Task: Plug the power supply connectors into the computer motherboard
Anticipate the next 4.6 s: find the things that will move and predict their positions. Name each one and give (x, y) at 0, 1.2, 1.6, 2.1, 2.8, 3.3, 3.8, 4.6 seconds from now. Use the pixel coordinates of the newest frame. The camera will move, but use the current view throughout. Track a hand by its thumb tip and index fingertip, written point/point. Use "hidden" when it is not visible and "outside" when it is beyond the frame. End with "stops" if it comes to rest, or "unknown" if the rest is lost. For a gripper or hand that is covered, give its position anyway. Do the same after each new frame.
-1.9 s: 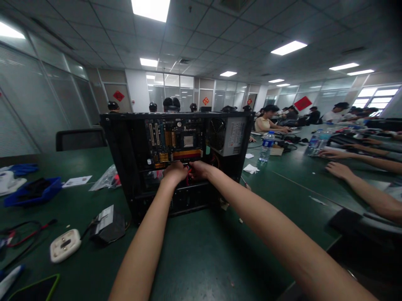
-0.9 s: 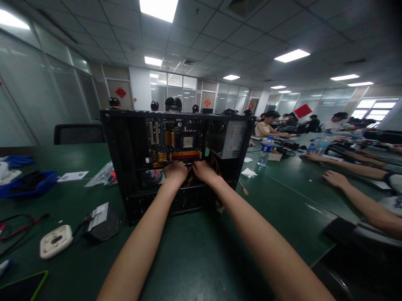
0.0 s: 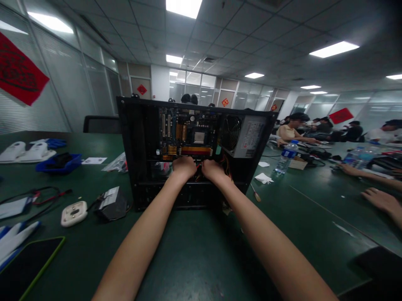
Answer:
black 24-pin power connector with multicolored cable: (199, 165) (195, 162) (194, 162) (198, 166) (215, 150) (206, 151) (197, 151) (204, 139)
left hand: (194, 164)/(189, 165) (190, 162)/(189, 165) (191, 166)/(193, 168) (195, 171)/(193, 173) (204, 180)/(201, 166) (194, 196)/(202, 201) (199, 163)/(198, 159) (199, 146)/(199, 136)
right hand: (203, 165)/(203, 168) (195, 159)/(194, 167) (195, 161)/(193, 168) (198, 168)/(198, 175) (218, 138)/(208, 157) (203, 144)/(200, 163) (197, 149)/(198, 165) (207, 138)/(213, 154)

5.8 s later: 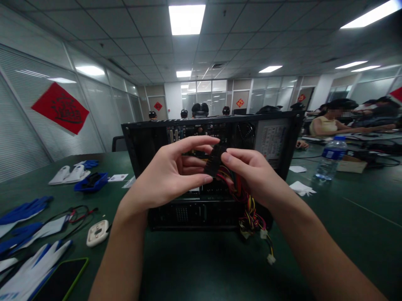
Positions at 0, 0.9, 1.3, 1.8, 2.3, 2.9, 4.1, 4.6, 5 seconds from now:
black 24-pin power connector with multicolored cable: (215, 160) (217, 163) (220, 165) (219, 168) (218, 176) (216, 180) (218, 183) (216, 184) (219, 187)
left hand: (215, 184)/(217, 142) (213, 177)/(232, 151) (217, 181)/(233, 150) (216, 187)/(223, 149) (233, 208)/(232, 165) (234, 216)/(234, 171) (235, 221)/(247, 165) (234, 220)/(241, 171) (238, 220)/(245, 173)
right hand: (220, 156)/(218, 170) (216, 158)/(214, 176) (213, 174)/(218, 182) (213, 182)/(218, 188) (212, 188)/(221, 196) (213, 196)/(218, 199) (215, 199)/(222, 204) (214, 200)/(225, 208) (217, 202)/(228, 211)

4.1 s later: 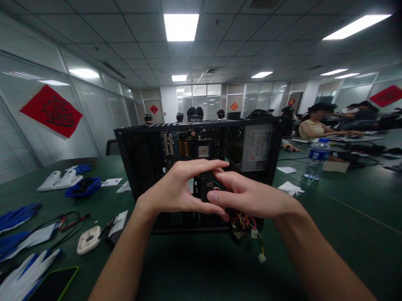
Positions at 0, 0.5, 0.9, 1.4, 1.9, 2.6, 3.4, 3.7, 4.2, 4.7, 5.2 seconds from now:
black 24-pin power connector with multicolored cable: (207, 186) (206, 186) (209, 189) (208, 177) (208, 177) (207, 171) (194, 180) (190, 192) (214, 172) (219, 156) (219, 155)
left hand: (223, 221)/(233, 168) (222, 220)/(229, 173) (226, 220)/(232, 176) (225, 209)/(223, 165) (227, 201)/(220, 166) (221, 197)/(214, 157) (216, 209)/(203, 192) (213, 214)/(218, 202) (226, 192)/(212, 185) (213, 169)/(211, 179) (218, 166)/(224, 173)
right hand: (204, 201)/(212, 205) (203, 202)/(215, 209) (205, 204)/(218, 212) (204, 186)/(215, 195) (204, 182)/(208, 191) (204, 184)/(203, 185) (198, 188)/(187, 189) (187, 203)/(187, 199) (201, 185)/(216, 196) (210, 155)/(216, 171) (228, 143)/(232, 166)

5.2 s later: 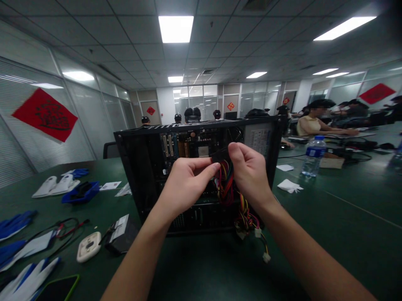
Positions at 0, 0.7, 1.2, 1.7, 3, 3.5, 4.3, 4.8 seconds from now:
black 24-pin power connector with multicolored cable: (220, 156) (224, 156) (207, 161) (202, 177) (202, 178) (201, 179) (198, 177) (202, 181)
left hand: (221, 166)/(226, 173) (228, 169)/(231, 175) (203, 167)/(202, 180) (200, 182)/(199, 190) (202, 183)/(200, 192) (200, 183)/(200, 189) (198, 183)/(199, 188) (201, 181)/(199, 187)
right hand: (230, 144)/(234, 166) (236, 144)/(234, 165) (204, 165)/(206, 172) (206, 174)/(210, 181) (207, 177)/(207, 178) (204, 179)/(206, 180) (199, 176)/(201, 181) (204, 178)/(202, 181)

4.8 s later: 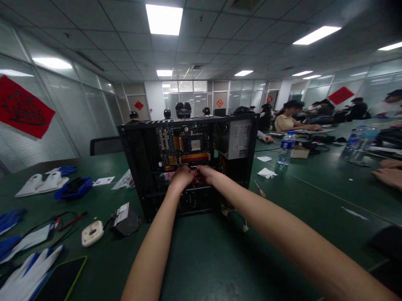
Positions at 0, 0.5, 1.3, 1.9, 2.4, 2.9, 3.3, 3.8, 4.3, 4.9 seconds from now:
right hand: (196, 168)/(194, 171) (195, 168)/(193, 170) (202, 169)/(201, 175) (203, 170)/(202, 173) (204, 170)/(203, 174) (203, 171)/(204, 175) (201, 172)/(204, 176) (202, 169)/(202, 174) (201, 168)/(202, 174) (198, 172)/(202, 179)

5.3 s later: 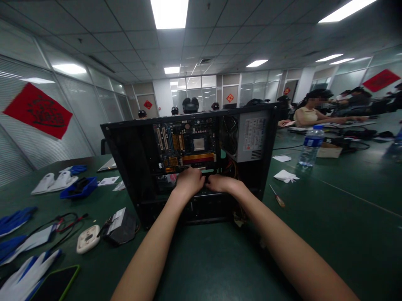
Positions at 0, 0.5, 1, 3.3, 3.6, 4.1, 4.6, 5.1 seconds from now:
black 24-pin power connector with multicolored cable: (206, 179) (198, 158) (192, 179) hidden hidden hidden hidden hidden
smartphone in green case: (55, 285) (55, 285) (55, 285) outside (61, 300) (55, 300) outside outside
left hand: (203, 177)/(199, 181) (195, 160)/(193, 173) (189, 210)/(181, 215) (66, 299)/outside outside/(25, 291) outside/(22, 292) outside/(23, 292) outside/(20, 296)
right hand: (206, 185)/(208, 186) (202, 151)/(203, 162) (187, 177)/(194, 185) (190, 189)/(198, 195) stops

